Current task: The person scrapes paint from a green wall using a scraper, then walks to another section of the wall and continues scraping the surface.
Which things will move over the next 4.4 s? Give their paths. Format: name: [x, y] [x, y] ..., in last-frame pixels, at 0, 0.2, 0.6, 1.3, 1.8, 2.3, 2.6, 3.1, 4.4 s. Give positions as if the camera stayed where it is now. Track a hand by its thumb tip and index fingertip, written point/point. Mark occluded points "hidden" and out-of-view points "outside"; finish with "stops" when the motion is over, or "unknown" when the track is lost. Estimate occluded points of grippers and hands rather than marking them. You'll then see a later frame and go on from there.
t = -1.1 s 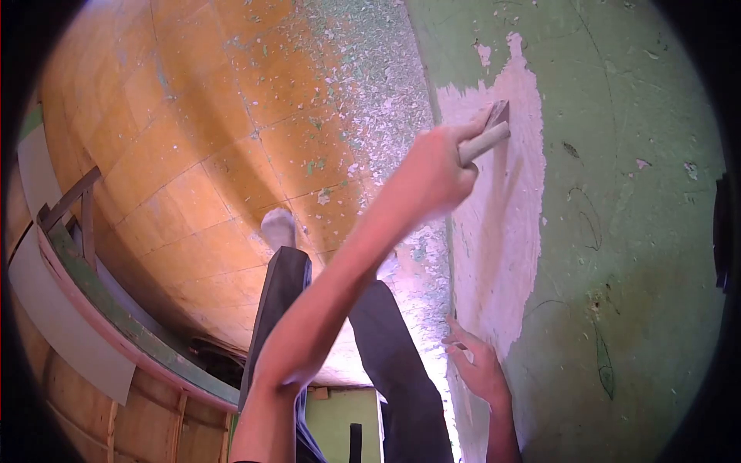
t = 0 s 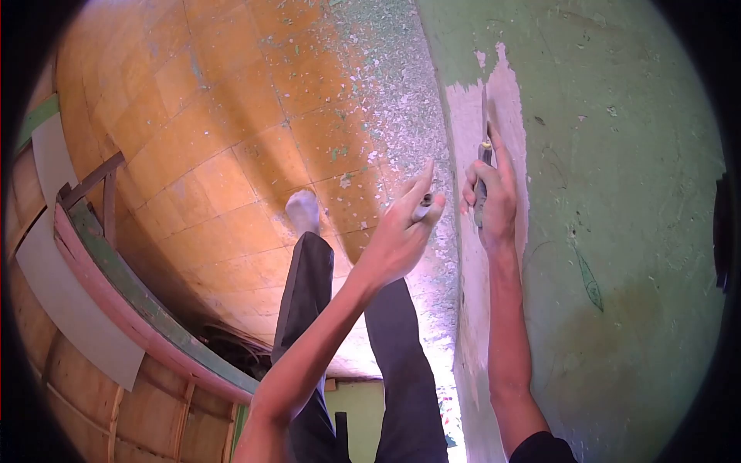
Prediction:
scraper with pale grey handle: [425, 203] [473, 153] [460, 189] [451, 238] [458, 243] [450, 251] [449, 256] [445, 261] [432, 272]
scraper with black and yellow handle: [485, 150] [492, 164] [482, 160] [465, 190] [476, 152] [467, 113] [460, 89] [462, 126] [482, 119]
left hand: [442, 192]/[429, 159] [481, 151]/[465, 128] [457, 209]/[461, 199] [464, 160]/[445, 136] [489, 160]/[481, 104] [472, 120]/[476, 69] [463, 102]/[467, 55] [468, 128]/[482, 77] [480, 132]/[502, 70]
right hand: [478, 163]/[483, 130] [484, 171]/[487, 144] [454, 177]/[482, 146] [445, 213]/[478, 169] [443, 254]/[469, 209] [444, 257]/[459, 229] [440, 264]/[450, 241] [437, 269]/[446, 243] [427, 278]/[431, 251]

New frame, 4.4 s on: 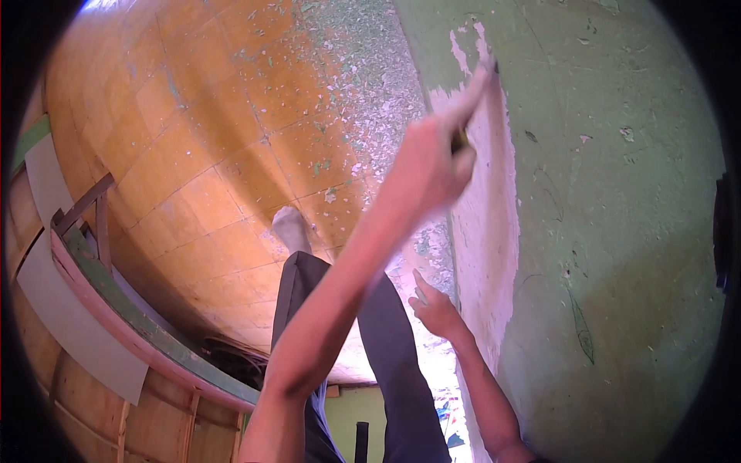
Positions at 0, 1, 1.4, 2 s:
scraper with black and yellow handle: [460, 137] [462, 126] [475, 170] [455, 119]
left hand: [458, 152]/[483, 74] [467, 148]/[482, 73] [472, 182]/[485, 106] [455, 138]/[474, 62]

